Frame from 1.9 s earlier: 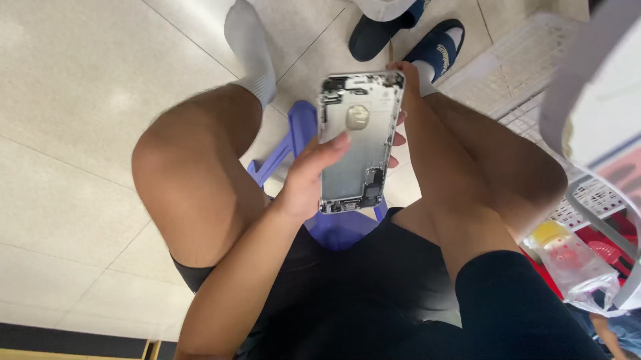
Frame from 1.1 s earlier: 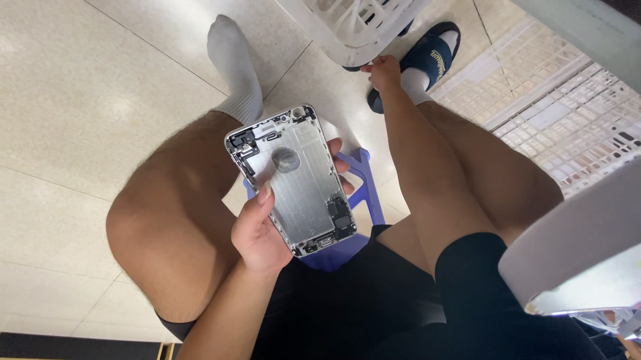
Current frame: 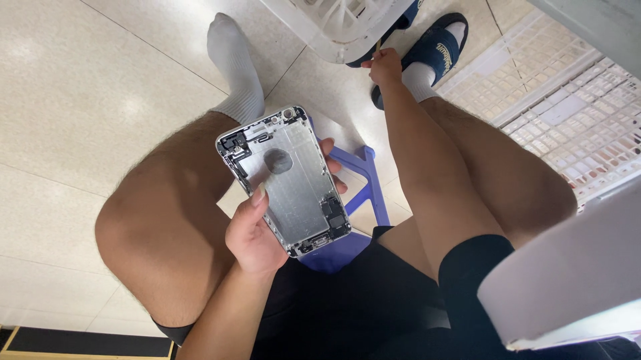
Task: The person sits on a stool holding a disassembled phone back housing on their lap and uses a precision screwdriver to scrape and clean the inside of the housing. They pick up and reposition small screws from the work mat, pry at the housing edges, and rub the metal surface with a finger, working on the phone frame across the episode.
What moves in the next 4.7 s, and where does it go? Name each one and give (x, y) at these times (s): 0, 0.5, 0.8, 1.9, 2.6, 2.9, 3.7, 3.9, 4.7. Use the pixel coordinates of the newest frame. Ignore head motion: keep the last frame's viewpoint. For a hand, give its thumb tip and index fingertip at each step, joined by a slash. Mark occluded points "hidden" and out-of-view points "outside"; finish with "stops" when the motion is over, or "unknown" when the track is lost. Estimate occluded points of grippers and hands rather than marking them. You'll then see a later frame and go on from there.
silver phone back housing with black components: (283, 182) (288, 178) (289, 179) (183, 308) (278, 246) (271, 260) (298, 255) (316, 245) (485, 276)
gold precision screwdriver: (379, 47) (375, 46) (369, 51) (432, 242) (538, 224) (567, 233) (602, 225) (585, 218) (513, 287)
left hand: (258, 192)/(302, 133) (267, 189)/(308, 129) (268, 191)/(311, 128) outside/(148, 253) (229, 280)/(293, 177) (212, 304)/(284, 190) (247, 289)/(320, 192) (272, 274)/(342, 179) (516, 255)/(529, 245)
right hand: (376, 51)/(376, 53) (372, 49)/(371, 51) (371, 53)/(368, 55) (430, 260)/(423, 248) (519, 243)/(504, 233) (544, 253)/(526, 240) (568, 241)/(558, 231) (557, 232)/(548, 221) (504, 301)/(470, 285)

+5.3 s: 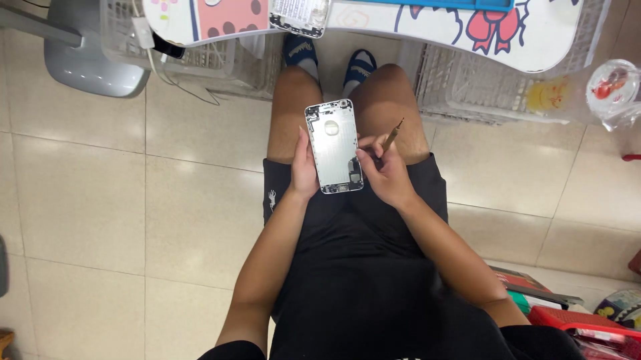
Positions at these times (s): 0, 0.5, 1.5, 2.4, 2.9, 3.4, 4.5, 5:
silver phone back housing with black components: (335, 147) (342, 147) (376, 84) (375, 81) (373, 128) (376, 129) (368, 120) (367, 121)
gold precision screwdriver: (391, 138) (414, 161) (466, 74) (471, 83) (441, 123) (510, 53) hidden hidden
left hand: (300, 129)/(339, 122) (360, 167)/(363, 153) (355, 119)/(355, 110) (380, 85)/(378, 76) (342, 97)/(395, 110) (364, 94)/(408, 124) (353, 88)/(398, 116) (351, 88)/(398, 114)
right hand: (359, 151)/(374, 151) (370, 161)/(396, 166) (409, 92)/(438, 89) (402, 106)/(430, 109) (404, 141)/(427, 141) (478, 53)/(460, 75) unknown

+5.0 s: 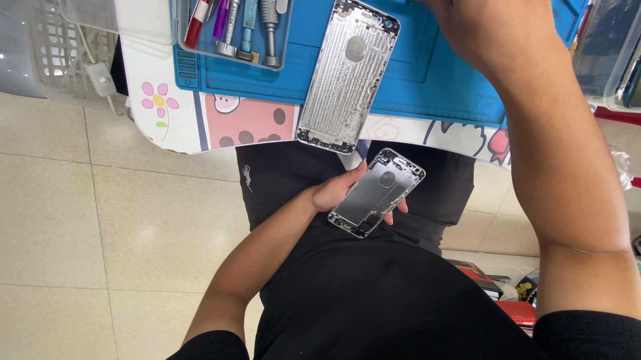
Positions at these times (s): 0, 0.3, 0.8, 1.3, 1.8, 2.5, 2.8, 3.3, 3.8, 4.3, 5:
silver phone back housing with black components: (377, 193) (376, 191) (377, 189) (381, 185) (383, 187) (385, 197) (393, 200) (395, 195) stops
gold precision screwdriver: hidden hidden (489, 84) (520, 102) (497, 108) (492, 98) (548, 92) (515, 67) (509, 65) (451, 110) (452, 129)
left hand: (363, 159)/(406, 187) (361, 157)/(405, 185) (359, 153)/(403, 177) (361, 150)/(403, 168) (367, 150)/(406, 170) (371, 163)/(411, 180) (378, 164)/(420, 182) (379, 159)/(421, 183) stops

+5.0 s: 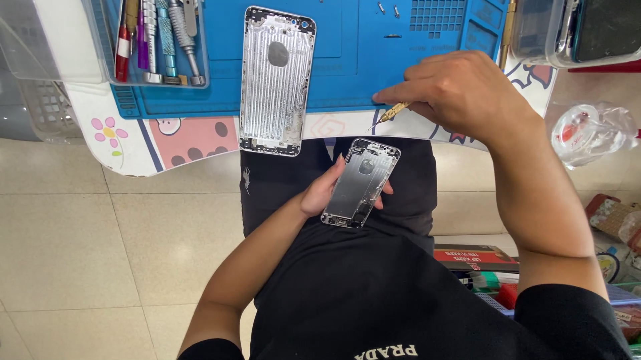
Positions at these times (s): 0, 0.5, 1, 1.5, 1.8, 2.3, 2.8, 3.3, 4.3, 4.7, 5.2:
silver phone back housing with black components: (361, 183) (352, 180) (341, 184) (350, 189) (352, 190) (351, 192) (350, 187) (351, 187) (348, 197) (348, 221) (347, 222)
gold precision screwdriver: (395, 110) (392, 86) (432, 96) (349, 194) (350, 197) (363, 207) (349, 201) (362, 207) (356, 193) (344, 209) (340, 212)
left hand: (338, 152)/(385, 169) (327, 145)/(376, 159) (319, 147)/(368, 160) (340, 156)/(374, 186) (341, 157)/(375, 183) (339, 158)/(376, 182) (339, 154)/(373, 177) (339, 152)/(376, 178) (335, 154)/(379, 181) (333, 165)/(387, 207) (333, 165)/(386, 206)
right hand: (403, 103)/(380, 94) (396, 101)/(395, 82) (413, 117)/(417, 103) (352, 197)/(355, 187) (355, 201)/(358, 192) (361, 207)/(359, 200) (355, 196)/(353, 190) (358, 203)/(355, 194) (359, 194)/(357, 187) (358, 207)/(353, 196) (356, 206)/(349, 194)

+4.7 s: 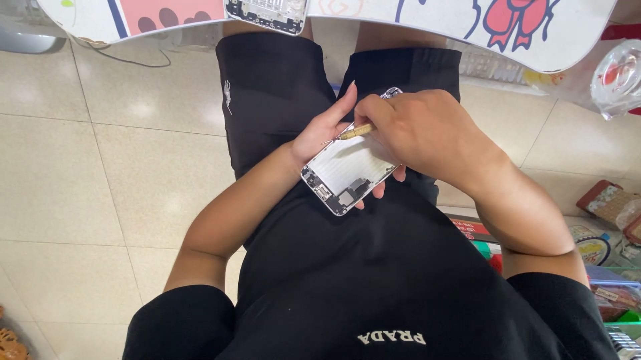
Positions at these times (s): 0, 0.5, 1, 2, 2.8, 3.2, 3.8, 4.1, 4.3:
silver phone back housing with black components: (359, 153) (358, 152) (366, 154) (424, 126) (387, 111) (370, 96) (363, 99) stops
gold precision screwdriver: (358, 132) (351, 136) (377, 129) (559, 17) outside outside outside outside outside
left hand: (349, 83)/(408, 137) (349, 82)/(408, 134) (346, 87)/(412, 135) (380, 89)/(416, 118) (347, 69)/(381, 74) (322, 51)/(367, 64) (316, 53)/(362, 66) stops
right hand: (374, 131)/(371, 115) (372, 130)/(365, 113) (376, 131)/(376, 111) (488, 108)/(495, 51) outside outside outside outside outside

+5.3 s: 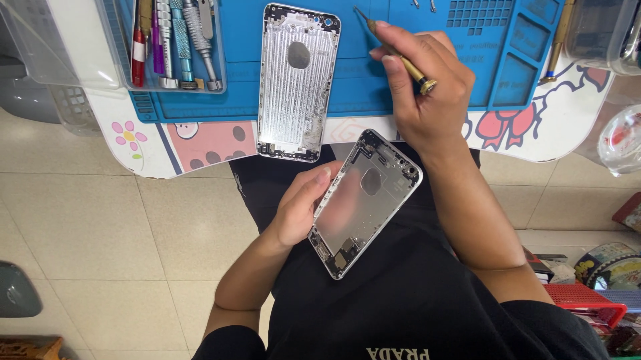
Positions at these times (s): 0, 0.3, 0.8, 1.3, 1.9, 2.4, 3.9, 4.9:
silver phone back housing with black components: (364, 202) (364, 205) (373, 208) (377, 210) stops
gold precision screwdriver: (399, 55) (424, 75) (410, 109) (413, 115) (409, 109) (406, 103) (423, 117) (465, 86)
left hand: (323, 170)/(362, 169) (324, 173)/(362, 170) (336, 176)/(369, 175) (341, 179)/(374, 178) stops
right hand: (383, 52)/(383, 31) (418, 67)/(404, 55) (395, 94)/(394, 80) (397, 107)/(380, 71) (387, 97)/(395, 82) (386, 97)/(395, 88) (406, 110)/(399, 75) (438, 79)/(436, 72)

